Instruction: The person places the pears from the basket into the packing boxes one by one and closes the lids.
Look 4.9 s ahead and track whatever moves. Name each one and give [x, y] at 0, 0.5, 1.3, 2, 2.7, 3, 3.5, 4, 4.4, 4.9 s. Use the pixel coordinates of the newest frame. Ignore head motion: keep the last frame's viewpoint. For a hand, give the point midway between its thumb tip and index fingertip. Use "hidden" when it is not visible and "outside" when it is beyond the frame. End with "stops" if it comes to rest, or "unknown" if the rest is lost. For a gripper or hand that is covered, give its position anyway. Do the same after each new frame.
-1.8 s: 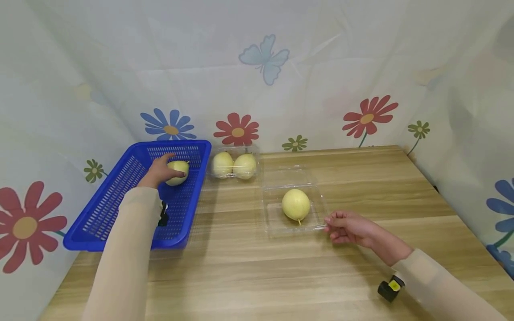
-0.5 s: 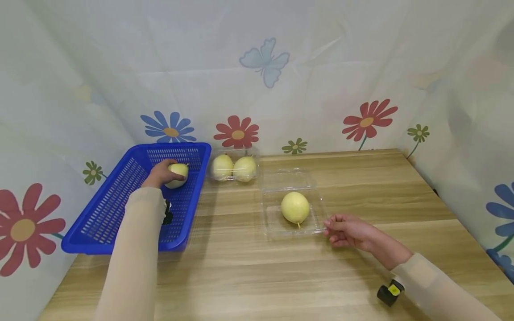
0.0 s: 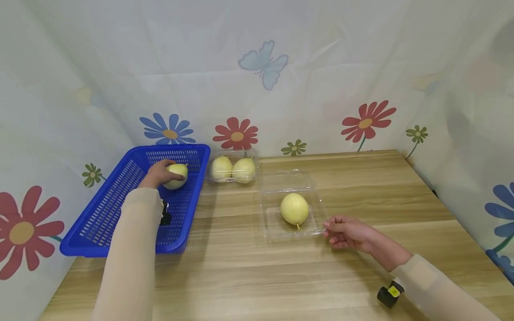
yellow pear: [175, 177] [170, 172] [168, 161] [164, 155] [177, 153] [181, 159] [192, 167] [211, 177] [224, 180] [239, 186]
left hand: [176, 171] [172, 167] [170, 156] [164, 148] [175, 145] [180, 151] [190, 162] [210, 170] [221, 173] [235, 178]

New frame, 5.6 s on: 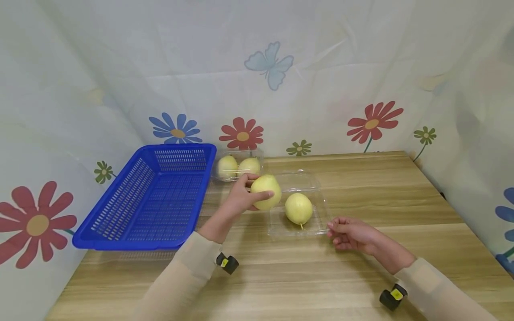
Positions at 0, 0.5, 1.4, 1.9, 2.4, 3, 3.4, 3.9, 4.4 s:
yellow pear: [266, 192] [275, 197] [281, 204] [284, 207] [285, 208] [284, 215] stops
yellow pear: [299, 209] [299, 209] [299, 209] [308, 208] stops
left hand: [261, 183] [271, 188] [280, 196] [283, 201] [277, 205] [280, 218] [283, 207] [272, 197] [259, 199]

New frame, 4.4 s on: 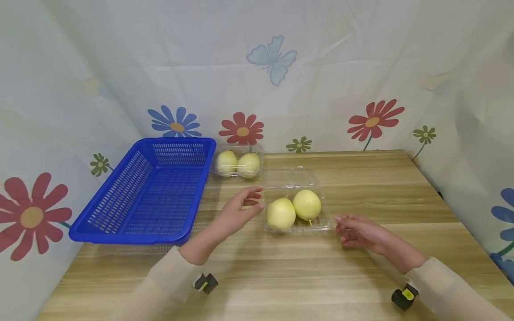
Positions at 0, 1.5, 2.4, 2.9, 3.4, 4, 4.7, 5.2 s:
left hand: [259, 195] [259, 220] [261, 218] [260, 217] [259, 216] [260, 217] [257, 215] [255, 208]
right hand: [327, 219] [314, 180] [308, 179] [311, 175] [307, 172] [306, 177] [313, 183] [316, 187]

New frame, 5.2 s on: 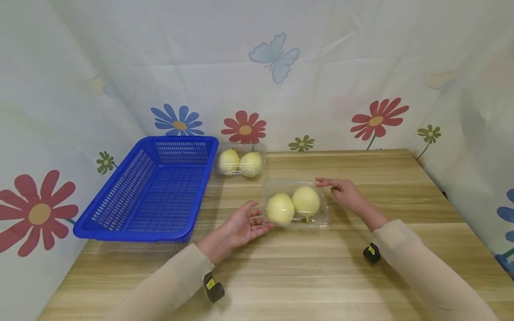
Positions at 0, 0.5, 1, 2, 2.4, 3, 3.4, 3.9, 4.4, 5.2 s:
left hand: [257, 206] [262, 216] [263, 216] [258, 209] [263, 204] [264, 205] [264, 206] [264, 206] [260, 203] [251, 211]
right hand: [318, 186] [318, 187] [318, 187] [317, 185] [325, 192] [318, 222] stops

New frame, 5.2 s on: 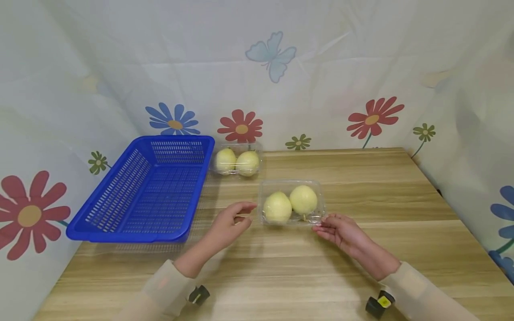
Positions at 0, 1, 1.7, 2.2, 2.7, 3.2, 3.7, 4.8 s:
yellow pear: [277, 209] [279, 197] [279, 188] [280, 182] [280, 176] [280, 172] [279, 169] [279, 167]
yellow pear: [303, 200] [304, 189] [304, 181] [303, 175] [303, 169] [303, 165] [302, 163] [301, 160]
clear plastic clamshell box: [292, 203] [293, 191] [293, 183] [292, 177] [292, 171] [292, 167] [291, 165] [291, 162]
right hand: [314, 219] [311, 208] [310, 199] [310, 191] [309, 183] [309, 179] [308, 175] [308, 173]

